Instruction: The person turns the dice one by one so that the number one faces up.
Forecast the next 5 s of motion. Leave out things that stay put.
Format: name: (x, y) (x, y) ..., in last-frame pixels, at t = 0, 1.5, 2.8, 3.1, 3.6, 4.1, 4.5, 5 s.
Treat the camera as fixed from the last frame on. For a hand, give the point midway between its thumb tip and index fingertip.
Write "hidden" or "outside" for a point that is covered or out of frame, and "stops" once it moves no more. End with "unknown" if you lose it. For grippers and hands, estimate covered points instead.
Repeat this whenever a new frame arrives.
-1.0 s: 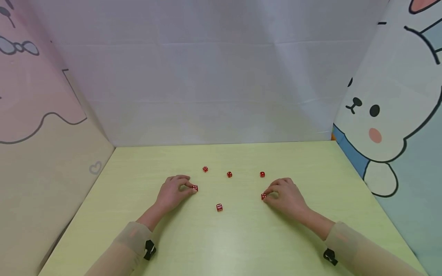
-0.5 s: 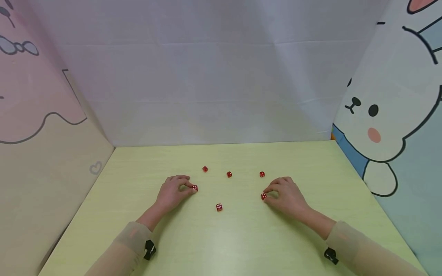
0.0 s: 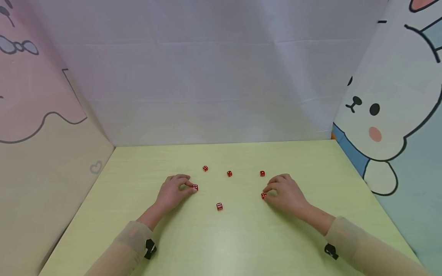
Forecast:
red die with white pips: (264, 195) (260, 194) (255, 197) stops
right hand: (265, 196) (261, 196) (255, 197) (257, 198) stops

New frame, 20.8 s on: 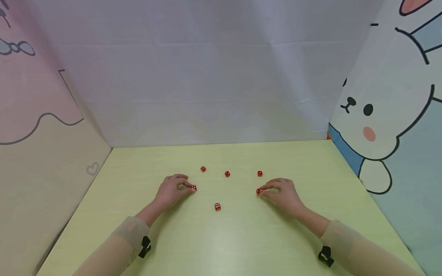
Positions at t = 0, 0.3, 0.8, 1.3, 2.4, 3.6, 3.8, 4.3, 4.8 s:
red die with white pips: (259, 192) (257, 194) (256, 194) (258, 195) (261, 195) (261, 194) (264, 191) (272, 177) (269, 173)
right hand: (259, 192) (258, 194) (258, 195) (258, 196) (262, 196) (261, 196) (264, 193) (272, 179) (269, 174)

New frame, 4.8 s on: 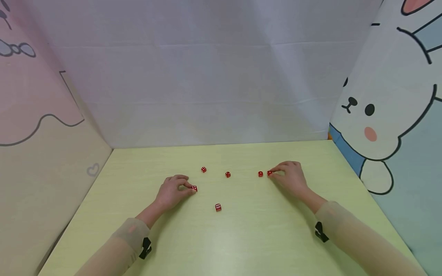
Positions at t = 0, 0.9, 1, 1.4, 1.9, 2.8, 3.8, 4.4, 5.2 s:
right hand: (270, 174) (268, 174) (268, 174) (268, 173) (271, 173) (271, 178) (242, 195) (224, 207) (218, 208)

